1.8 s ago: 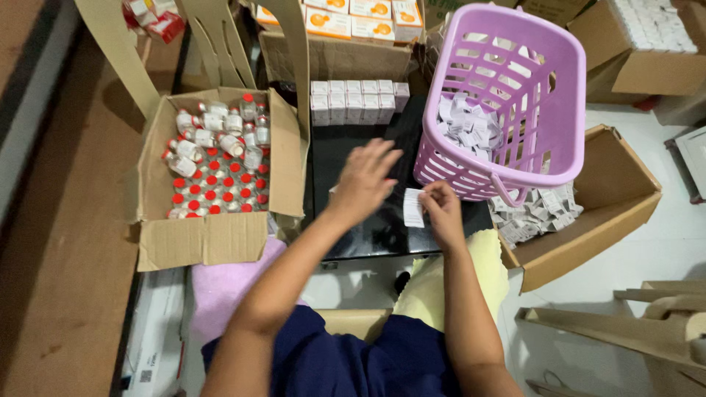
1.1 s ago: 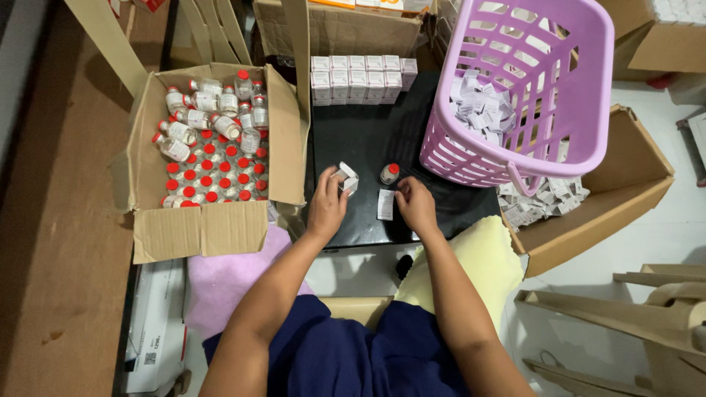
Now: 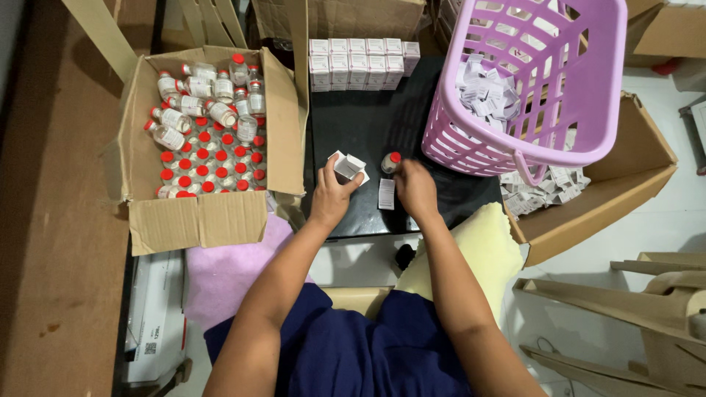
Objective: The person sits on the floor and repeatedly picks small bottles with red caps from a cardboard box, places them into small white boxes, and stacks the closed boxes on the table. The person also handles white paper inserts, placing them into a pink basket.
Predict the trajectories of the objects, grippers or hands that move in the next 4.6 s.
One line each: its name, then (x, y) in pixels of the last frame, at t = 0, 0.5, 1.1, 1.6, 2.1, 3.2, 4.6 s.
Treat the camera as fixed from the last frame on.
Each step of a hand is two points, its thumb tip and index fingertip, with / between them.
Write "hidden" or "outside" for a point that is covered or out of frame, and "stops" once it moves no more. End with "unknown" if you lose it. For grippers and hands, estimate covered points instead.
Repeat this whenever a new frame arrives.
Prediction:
small white carton: (349, 169) (346, 168) (346, 168) (346, 168) (346, 168) (346, 168) (356, 182)
red-capped glass bottle: (390, 162) (390, 162) (391, 165) (393, 185) (377, 188) (384, 186) (364, 183)
folded white paper insert: (386, 194) (387, 184) (380, 202) (369, 186) (373, 185) (378, 187) (356, 185)
left hand: (346, 183)/(363, 177) (365, 190)/(372, 183) (372, 207)/(373, 200) (368, 204)/(368, 188) (372, 201)/(369, 180) (367, 196)/(357, 178) (353, 197)/(353, 163)
right hand: (396, 178)/(398, 170) (395, 183)/(397, 177) (391, 172)/(394, 152) (388, 182)/(401, 178) (378, 187)/(385, 185) (377, 196)/(392, 171) (372, 194)/(357, 173)

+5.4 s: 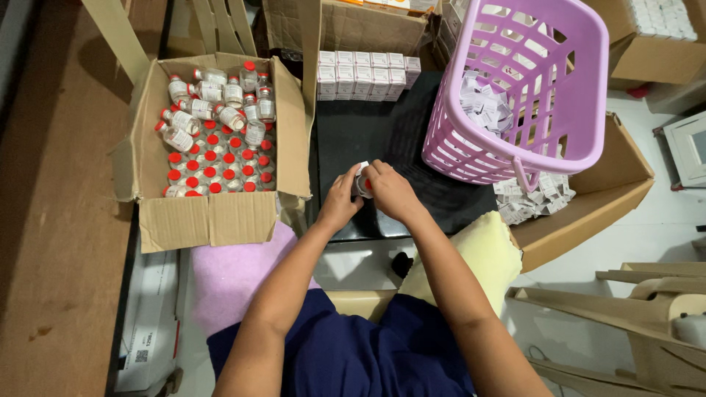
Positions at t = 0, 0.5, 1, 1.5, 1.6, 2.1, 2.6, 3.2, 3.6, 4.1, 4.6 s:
small white carton: (361, 181) (362, 179) (362, 177) (365, 179) (367, 179) (363, 180) (389, 157) (414, 96) (419, 110) stops
pink plastic basket: (517, 87) (517, 87) (517, 87) (517, 87) (517, 87) (517, 87) (517, 87) (517, 87) (517, 87) (520, 98) (491, 107)
left hand: (360, 199)/(359, 163) (360, 197)/(357, 162) (360, 195)/(355, 159) (369, 194)/(344, 157) (369, 187)/(355, 163) (367, 187)/(352, 167) (370, 198)/(359, 172) (368, 197)/(361, 178) (366, 198)/(362, 182) (376, 201)/(375, 185) (391, 262)/(389, 246)
right hand: (376, 188)/(366, 175) (370, 188)/(364, 178) (375, 187)/(360, 182) (390, 170)/(384, 163) (393, 170)/(393, 165) (364, 186)/(368, 178) (393, 169)/(392, 154) (415, 115)/(415, 98) (385, 126)/(387, 106) (443, 134)/(466, 145) (453, 161)/(478, 169)

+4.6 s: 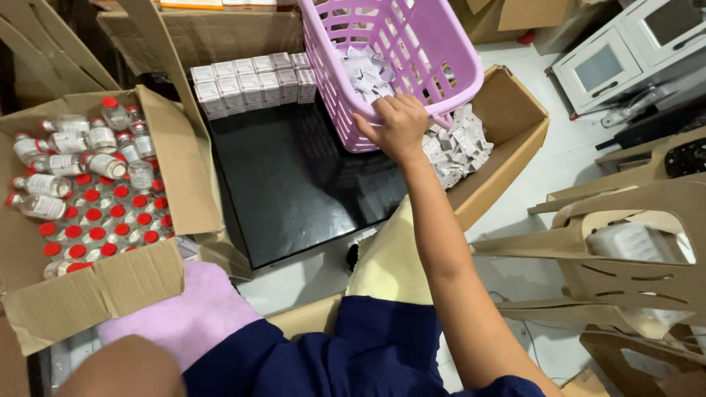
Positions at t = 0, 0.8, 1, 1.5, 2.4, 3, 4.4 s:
pink plastic basket: (386, 53) (401, 46) (407, 38) (379, 31) (412, 46) stops
left hand: (315, 230)/(307, 214) (326, 228)/(322, 214) (325, 224)/(321, 210) (345, 202)/(340, 185) (451, 175)/(457, 161) (450, 185)/(451, 160) (302, 195)/(284, 161)
right hand: (358, 114)/(383, 117) (364, 108)/(387, 110) (373, 105)/(395, 105) (355, 126)/(372, 102) (425, 206)/(430, 201) (449, 170)/(449, 171) (305, 159)/(304, 159)

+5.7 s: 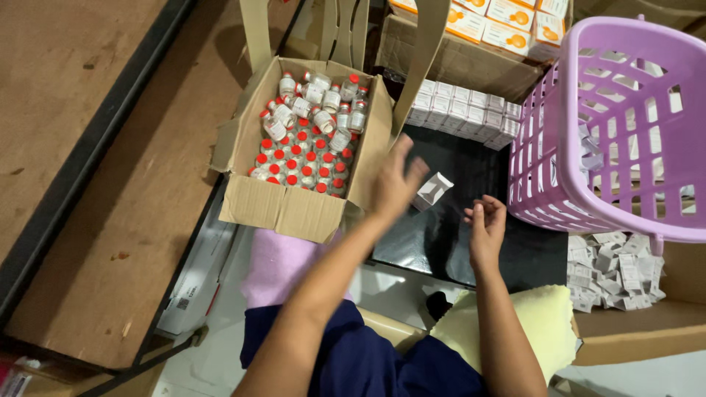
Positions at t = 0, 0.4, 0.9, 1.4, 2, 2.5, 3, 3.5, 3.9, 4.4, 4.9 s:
pink plastic basket: (618, 132) (618, 132) (618, 132) (625, 138) (609, 143) (631, 141) (608, 135) (613, 139) stops
red-capped glass bottle: (340, 140) (348, 130) (359, 118) (555, 183) (535, 214) (544, 211) (554, 160) (432, 213) (424, 217) (438, 229) (442, 225)
folded white paper insert: hidden hidden hidden hidden hidden hidden (612, 146) (466, 231) (454, 222) (438, 219) (438, 227)
left hand: (419, 170)/(404, 146) (343, 133)/(342, 131) (351, 122)/(346, 114) (561, 195)/(554, 169) (545, 230)/(532, 199) (554, 227)/(539, 195) (564, 169)/(548, 151) (440, 227)/(435, 206) (430, 231)/(426, 208) (447, 239)/(436, 220) (449, 235)/(433, 215)
right hand: (479, 206)/(484, 198) (461, 209)/(468, 198) (561, 200)/(582, 193) (540, 230)/(557, 210) (532, 193)/(525, 185) (528, 184)/(532, 181) (617, 160)/(623, 164) (481, 233)/(486, 232) (465, 226)/(467, 226) (450, 230)/(452, 226) (449, 235)/(452, 220)

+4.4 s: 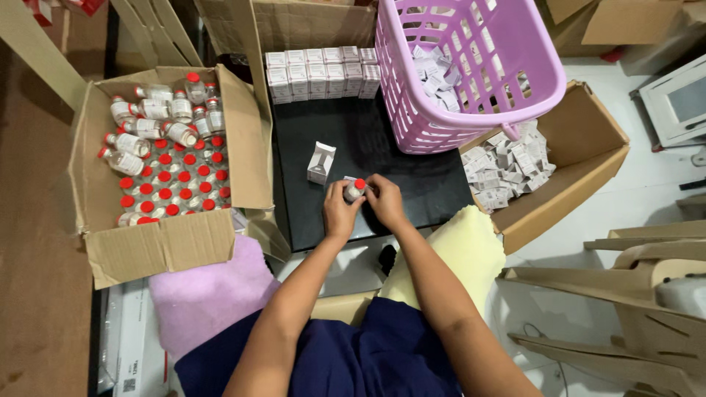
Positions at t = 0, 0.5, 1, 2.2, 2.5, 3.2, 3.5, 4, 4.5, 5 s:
small white carton: (320, 163) (320, 163) (320, 163) (321, 166) (322, 163) (329, 171) (333, 174) (335, 172) stops
red-capped glass bottle: (354, 191) (358, 186) (361, 180) (337, 168) (346, 162) (337, 171) (338, 176) (338, 174) hidden hidden
folded white paper insert: (352, 181) (354, 189) (356, 182) (325, 174) (338, 164) (331, 173) hidden hidden hidden hidden
left hand: (365, 198)/(349, 183) (367, 194)/(346, 179) (360, 202)/(352, 182) (333, 184)/(321, 159) (332, 181)/(311, 162) (336, 185)/(319, 165) (340, 186)/(322, 166) (339, 187)/(319, 166) (341, 188)/(335, 171) (339, 189)/(327, 164)
right hand: (366, 188)/(367, 184) (366, 194)/(365, 178) (357, 189)/(369, 166) (333, 179)/(329, 160) (341, 168)/(350, 148) (334, 184)/(338, 163) (339, 184)/(340, 169) (338, 183)/(341, 166) (358, 161)/(358, 159) (348, 166)/(346, 152)

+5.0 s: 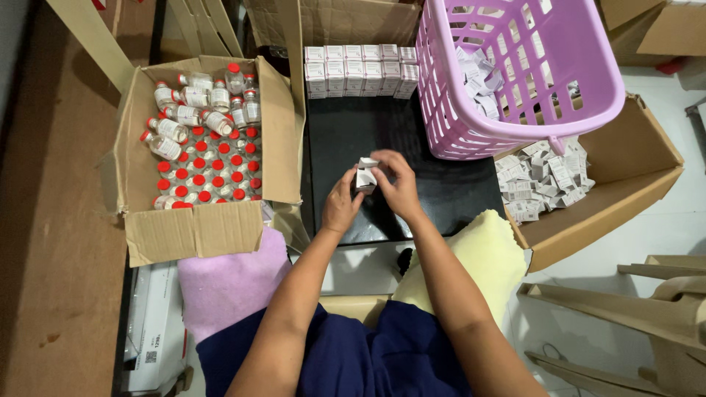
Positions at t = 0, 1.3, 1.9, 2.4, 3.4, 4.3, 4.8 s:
small white carton: (366, 176) (339, 132) (323, 100) (337, 107) stops
red-capped glass bottle: (169, 129) (169, 129) (169, 129) (232, 141) (361, 165) (381, 185) (391, 194)
left hand: (364, 192)/(353, 167) (339, 145)/(338, 131) (322, 107)/(321, 97) (274, 120)/(252, 95) (352, 169)/(362, 153) (413, 176)/(413, 149) (534, 206)/(547, 184)
right hand: (374, 171)/(374, 156) (367, 189)/(369, 175) (361, 187)/(361, 173) (357, 194)/(356, 181) (358, 179)/(370, 146) (400, 173)/(422, 142) (509, 207)/(507, 201)

